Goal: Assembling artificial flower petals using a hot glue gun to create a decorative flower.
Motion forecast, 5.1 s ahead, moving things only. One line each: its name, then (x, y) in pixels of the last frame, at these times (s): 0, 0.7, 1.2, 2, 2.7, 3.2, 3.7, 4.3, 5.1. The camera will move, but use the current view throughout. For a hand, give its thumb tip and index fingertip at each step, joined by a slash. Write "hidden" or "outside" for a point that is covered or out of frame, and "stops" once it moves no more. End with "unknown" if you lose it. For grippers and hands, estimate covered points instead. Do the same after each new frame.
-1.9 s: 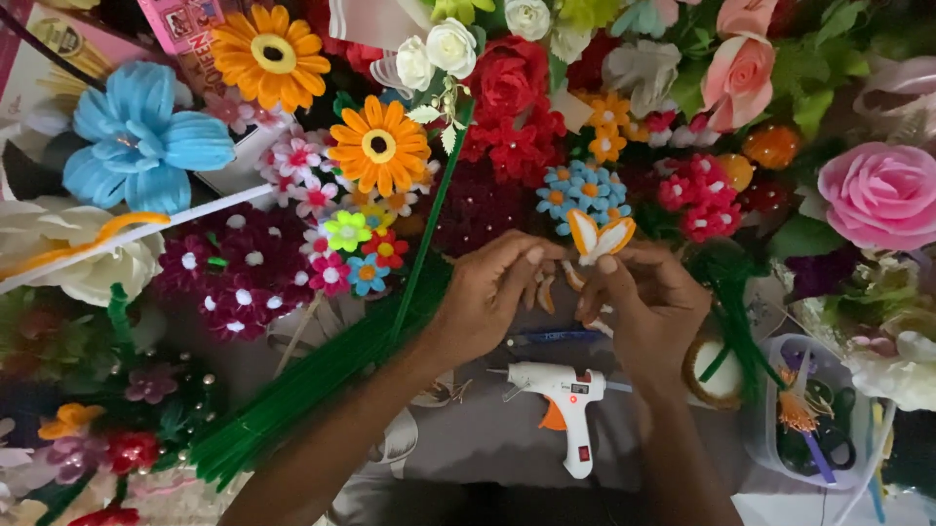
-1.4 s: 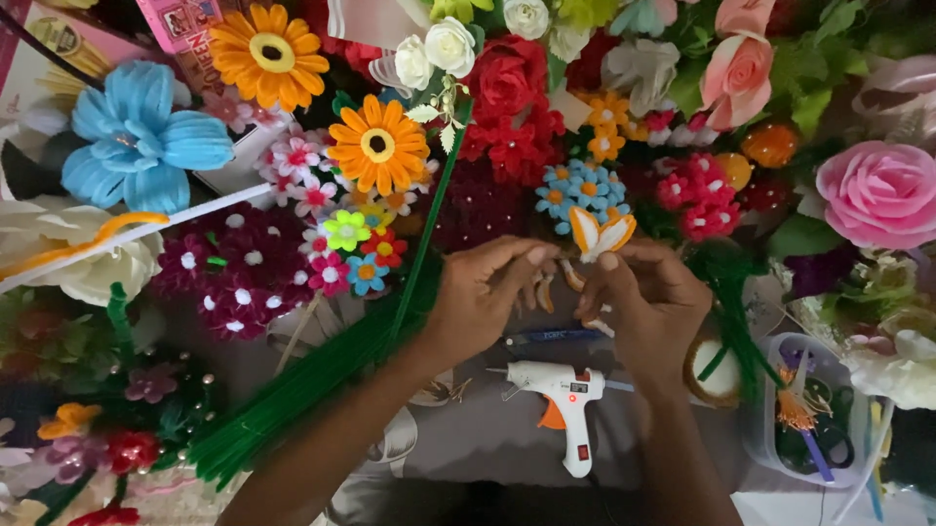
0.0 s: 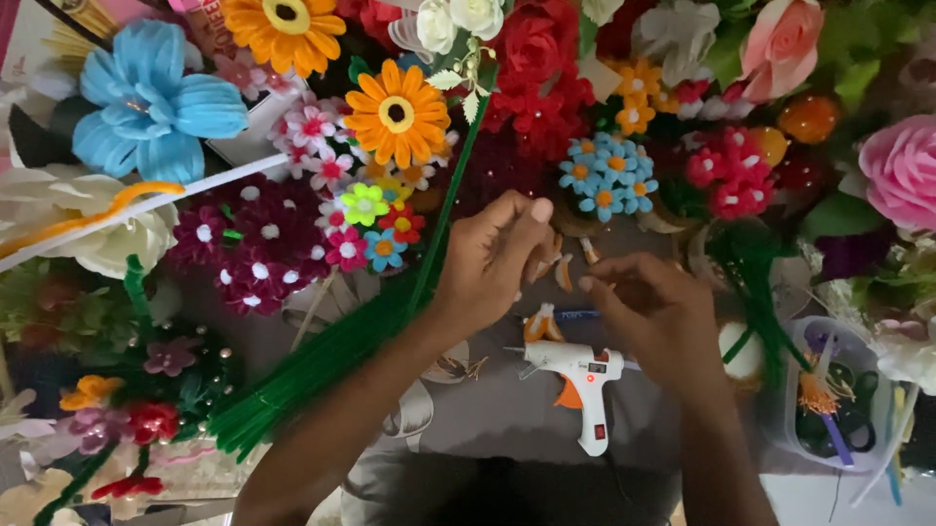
white hot glue gun: (581, 374) (581, 374) (581, 374) (581, 374) (582, 374) (626, 401) (744, 366) (673, 323) (670, 322)
orange and white three-petal flower: hidden hidden (596, 239) (590, 239) (583, 226) (565, 204) (582, 219) (579, 212) (582, 211)
left hand: (547, 205)/(561, 246) (540, 200)/(556, 205) (541, 196)/(563, 248) (576, 267)/(590, 257) (563, 251)/(578, 247) (549, 233)/(568, 227) (564, 248)/(580, 234) stops
right hand: (586, 286)/(594, 275) (528, 282)/(525, 272) (622, 235)/(613, 242) (624, 236)/(605, 253) (571, 413)/(604, 423) (595, 439)/(637, 400) (680, 378)/(705, 312) (646, 325)/(620, 335) (639, 325)/(625, 357)

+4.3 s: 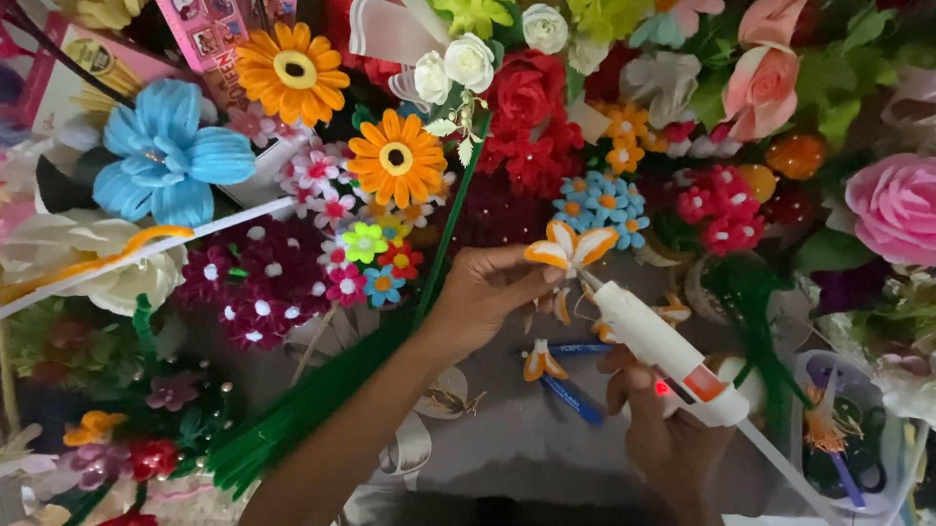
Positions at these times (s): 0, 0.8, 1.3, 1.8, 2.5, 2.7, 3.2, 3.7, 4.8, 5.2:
right hand: (640, 360)/(615, 370) (632, 360)/(620, 391) (630, 360)/(622, 390) (628, 361)/(625, 400) (626, 372)/(629, 406) (629, 373)/(629, 406) (627, 378)/(638, 406) (636, 364)/(632, 398) (645, 351)/(645, 345) (646, 350)/(641, 379)

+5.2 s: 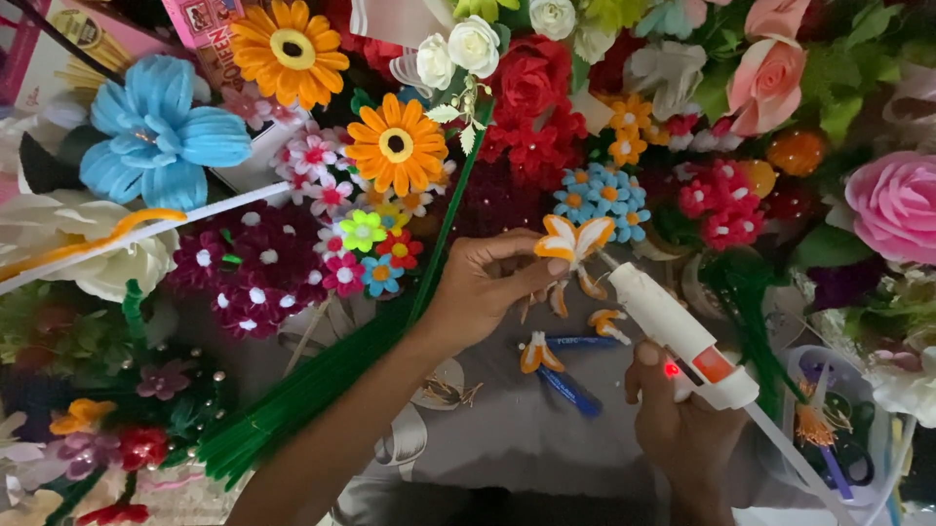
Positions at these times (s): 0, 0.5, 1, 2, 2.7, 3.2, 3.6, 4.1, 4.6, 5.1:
white hot glue gun: (679, 340) (671, 343) (660, 345) (674, 343) (673, 344) (669, 346) (668, 349) (677, 353) (603, 346) (586, 342)
right hand: (645, 344)/(639, 373) (635, 350)/(631, 382) (626, 355)/(628, 379) (642, 349)/(639, 332) (637, 349)/(633, 380) (637, 352)/(632, 366) (637, 355)/(632, 374) (644, 356)/(634, 392) (583, 351)/(564, 395) (571, 341)/(560, 379)

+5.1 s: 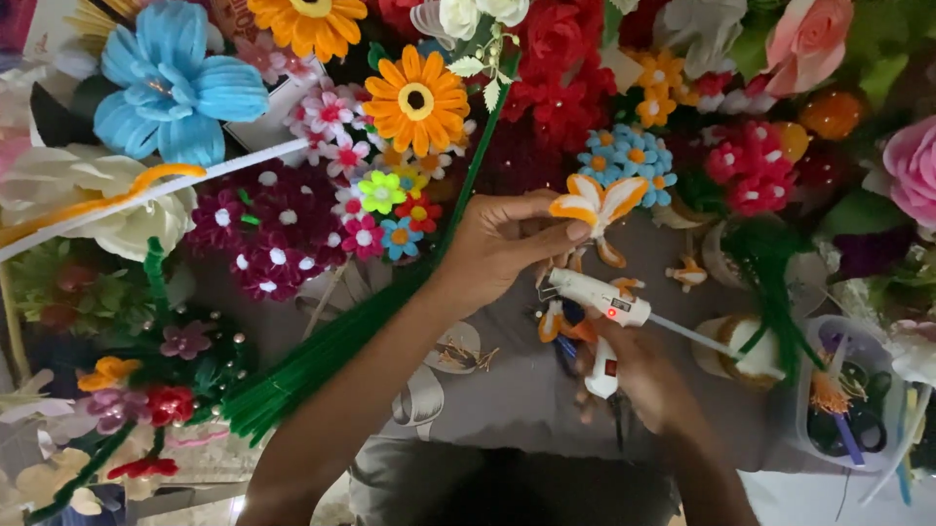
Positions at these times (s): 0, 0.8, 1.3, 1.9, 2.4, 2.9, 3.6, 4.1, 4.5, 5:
left hand: (579, 236)/(593, 213) (581, 241)/(595, 227) (586, 245)/(594, 225) (588, 245)/(599, 236) (591, 243)/(598, 236) (604, 239)/(609, 222) (591, 235)/(596, 224) stops
right hand: (587, 307)/(575, 344) (587, 328)/(619, 384) (504, 380)/(496, 360) (580, 349)/(580, 344) (643, 244)/(656, 226) (609, 232)/(624, 223) (604, 243)/(605, 238) (603, 245)/(599, 238) (644, 234)/(645, 231) (611, 242)/(619, 235)

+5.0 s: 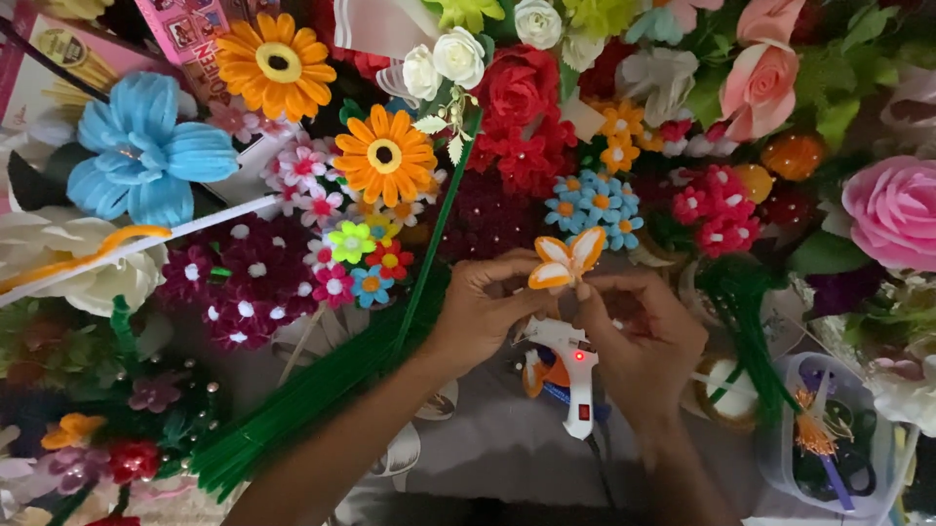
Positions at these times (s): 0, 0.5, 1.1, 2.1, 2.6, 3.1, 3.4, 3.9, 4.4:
left hand: (558, 289)/(563, 273) (558, 293)/(562, 275) (563, 288)/(567, 278) (565, 288)/(567, 281) (564, 289)/(567, 281) (572, 297)/(569, 282) (569, 287)/(570, 302) (585, 307)/(577, 283) (567, 291)/(563, 289)

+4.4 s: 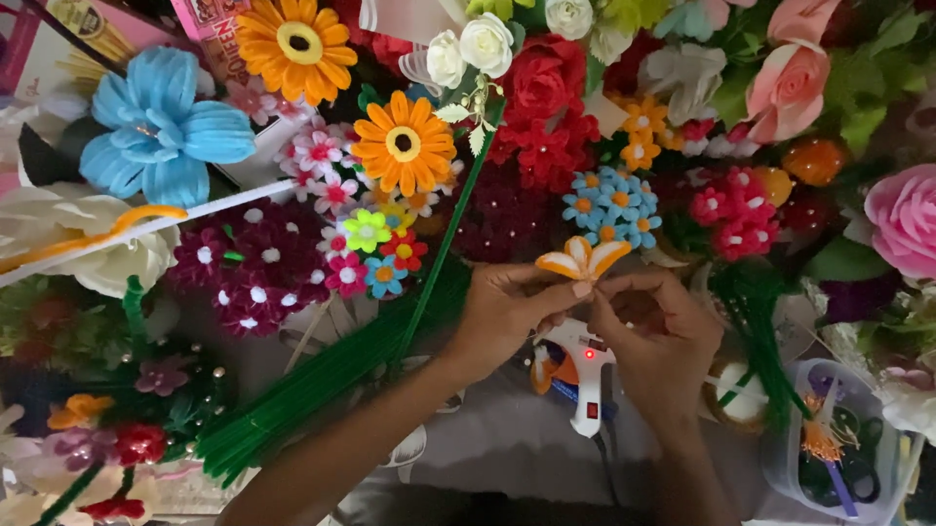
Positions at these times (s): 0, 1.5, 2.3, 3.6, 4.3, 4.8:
orange and white three-petal flower: (584, 260) (580, 262) (557, 240) (586, 274) (594, 272) (600, 273)
left hand: (584, 289)/(580, 287) (587, 291)/(584, 291) (559, 269)/(559, 250) (598, 299)/(583, 305) (590, 292)/(571, 298) (577, 267)/(581, 295)
right hand: (592, 296)/(601, 290) (602, 323)/(603, 300) (769, 282)/(761, 308) (611, 279)/(611, 266) (599, 284)/(617, 260) (609, 278)/(625, 261)

